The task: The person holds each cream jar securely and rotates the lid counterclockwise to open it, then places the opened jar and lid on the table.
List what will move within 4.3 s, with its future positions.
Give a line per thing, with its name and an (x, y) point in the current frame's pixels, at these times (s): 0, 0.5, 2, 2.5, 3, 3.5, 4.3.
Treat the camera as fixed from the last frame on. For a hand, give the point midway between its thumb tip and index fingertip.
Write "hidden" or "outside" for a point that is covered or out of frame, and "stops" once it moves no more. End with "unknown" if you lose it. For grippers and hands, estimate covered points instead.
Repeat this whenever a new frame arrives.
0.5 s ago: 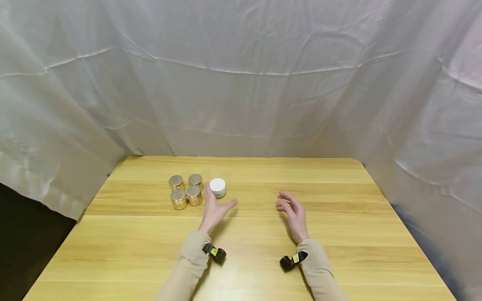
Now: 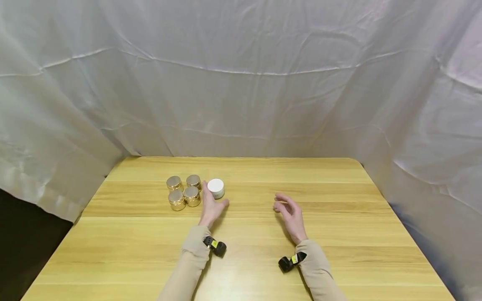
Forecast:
frosted white cream jar: (217, 193) (217, 193) (223, 199) (222, 195) (218, 192) (214, 190) (243, 203)
white round jar lid: (215, 186) (215, 186) (221, 192) (217, 188) (213, 186) (211, 183) (244, 195)
left hand: (217, 191) (215, 188) (224, 194) (221, 193) (220, 188) (210, 184) (240, 193)

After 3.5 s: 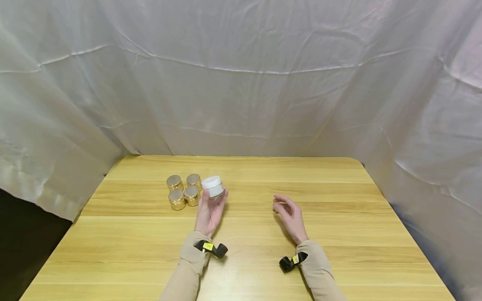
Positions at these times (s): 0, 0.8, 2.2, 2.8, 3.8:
frosted white cream jar: (215, 190) (244, 203) (252, 209) stops
white round jar lid: (212, 182) (245, 194) (257, 202) stops
left hand: (211, 184) (241, 192) (252, 199) stops
right hand: (276, 200) (276, 199) (256, 199) (253, 205) (255, 201)

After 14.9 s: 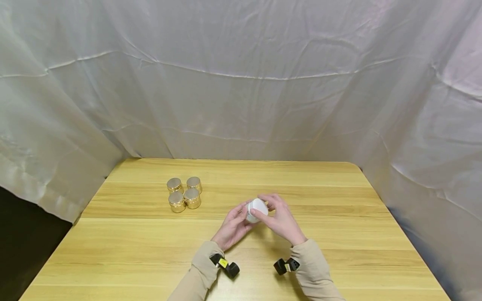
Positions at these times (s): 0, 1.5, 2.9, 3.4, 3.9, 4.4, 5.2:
white round jar lid: (259, 207) (261, 208) (286, 200) (294, 199) (299, 199) (300, 196) (302, 192)
right hand: (256, 205) (257, 207) (289, 201) (296, 199) (300, 198) (302, 196) (303, 193)

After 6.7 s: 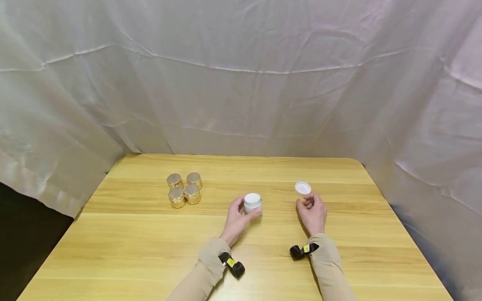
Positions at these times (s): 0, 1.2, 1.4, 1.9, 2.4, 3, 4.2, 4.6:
frosted white cream jar: (253, 205) (276, 193) (279, 192) (282, 188) stops
left hand: (259, 202) (281, 193) (282, 191) (283, 187) (285, 186) (280, 187) (269, 193) (241, 198)

